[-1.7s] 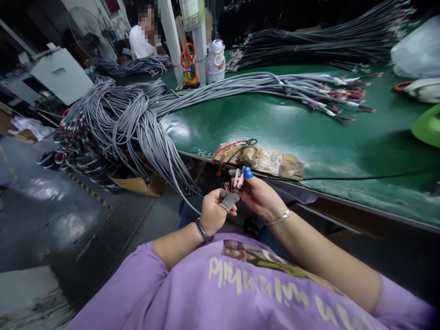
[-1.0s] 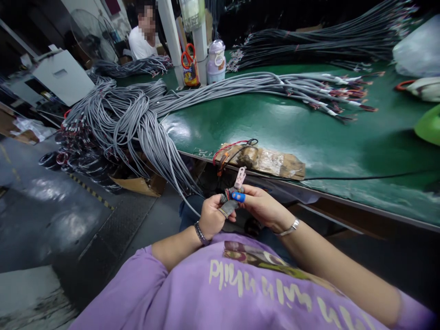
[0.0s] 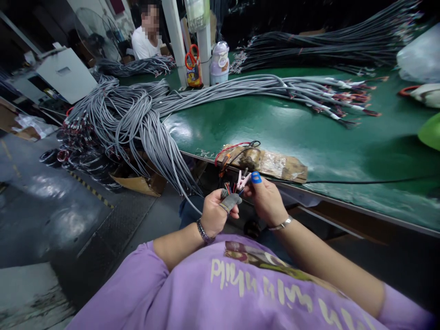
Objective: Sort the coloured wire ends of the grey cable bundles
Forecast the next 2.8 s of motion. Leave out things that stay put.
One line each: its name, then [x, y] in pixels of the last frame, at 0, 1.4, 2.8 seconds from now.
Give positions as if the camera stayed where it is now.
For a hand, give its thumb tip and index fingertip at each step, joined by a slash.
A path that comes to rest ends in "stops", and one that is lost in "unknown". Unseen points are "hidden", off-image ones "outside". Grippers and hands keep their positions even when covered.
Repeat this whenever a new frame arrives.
right hand: [249, 173]/[243, 186] [236, 198]/[235, 198] [256, 168]/[239, 181]

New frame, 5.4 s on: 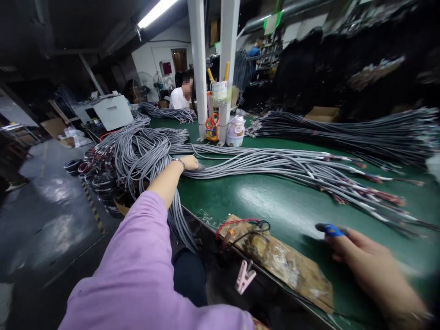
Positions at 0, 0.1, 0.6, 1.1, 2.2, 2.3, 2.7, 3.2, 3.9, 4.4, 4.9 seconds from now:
bunch of grey cables with coloured wire ends: hidden [215, 163] [232, 189] [227, 189] [214, 179] [232, 216] [241, 205] [208, 268] [168, 272] [163, 286] [164, 289]
right hand: [327, 231]/[326, 238] [327, 230]/[326, 238] [324, 226]/[324, 236] [316, 224]/[314, 221] unknown

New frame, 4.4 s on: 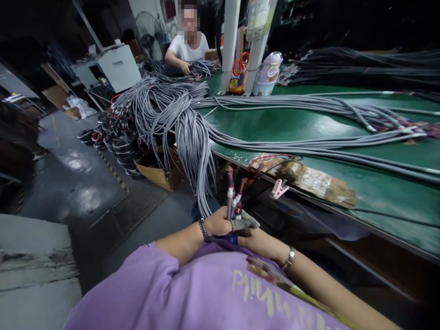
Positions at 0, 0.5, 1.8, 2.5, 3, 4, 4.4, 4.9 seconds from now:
left hand: [255, 229]/[257, 231] [263, 227]/[251, 231] [260, 221]/[254, 232] [267, 224]/[257, 224] [255, 208]/[250, 213] [261, 218]/[251, 222] [260, 217]/[250, 222] [261, 222]/[250, 227]

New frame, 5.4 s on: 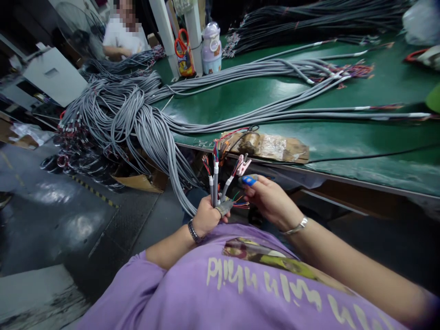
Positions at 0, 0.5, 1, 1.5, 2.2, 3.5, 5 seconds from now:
bunch of grey cables with coloured wire ends: [186, 204] [186, 204] [186, 203] [185, 199] [188, 193] [192, 197] [194, 199]
left hand: [235, 202]/[228, 207] [233, 199]/[226, 205] [232, 197]/[226, 204] [230, 193]/[225, 200] [239, 186]/[234, 190] [239, 184]/[235, 192] [239, 185]/[236, 194]
right hand: [240, 181]/[244, 187] [230, 197]/[234, 198] [230, 196]/[234, 198] [254, 169]/[250, 179] [249, 152]/[238, 165] stops

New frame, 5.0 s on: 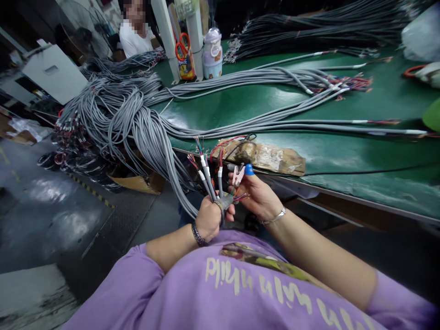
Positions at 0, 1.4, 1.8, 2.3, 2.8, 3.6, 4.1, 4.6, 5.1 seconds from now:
left hand: [234, 194]/[230, 202] [231, 193]/[227, 200] [230, 198]/[227, 206] [238, 208]/[230, 210] [227, 197]/[225, 203] [227, 196]/[224, 201] [235, 202]/[229, 206] [225, 193]/[223, 200] [226, 194]/[223, 202]
right hand: [244, 163]/[235, 172] [247, 161]/[236, 171] [238, 198]/[233, 195] [230, 201]/[233, 205] [233, 203]/[234, 203] [241, 189]/[237, 197] [227, 196]/[232, 200] [231, 202]/[236, 207] [229, 213]/[234, 215]

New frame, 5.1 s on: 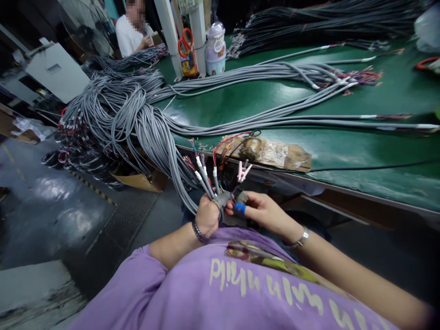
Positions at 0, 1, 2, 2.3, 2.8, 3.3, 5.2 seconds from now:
left hand: [231, 190]/[227, 199] [239, 200]/[233, 205] [232, 193]/[228, 199] [241, 193]/[236, 199] [239, 189]/[234, 194] [239, 192]/[233, 198] [242, 187]/[236, 194]
right hand: [233, 209]/[238, 211] [235, 194]/[240, 188] [241, 189]/[242, 193] [248, 168]/[239, 180] [247, 157]/[238, 169] [256, 164]/[240, 179] [249, 160]/[237, 169]

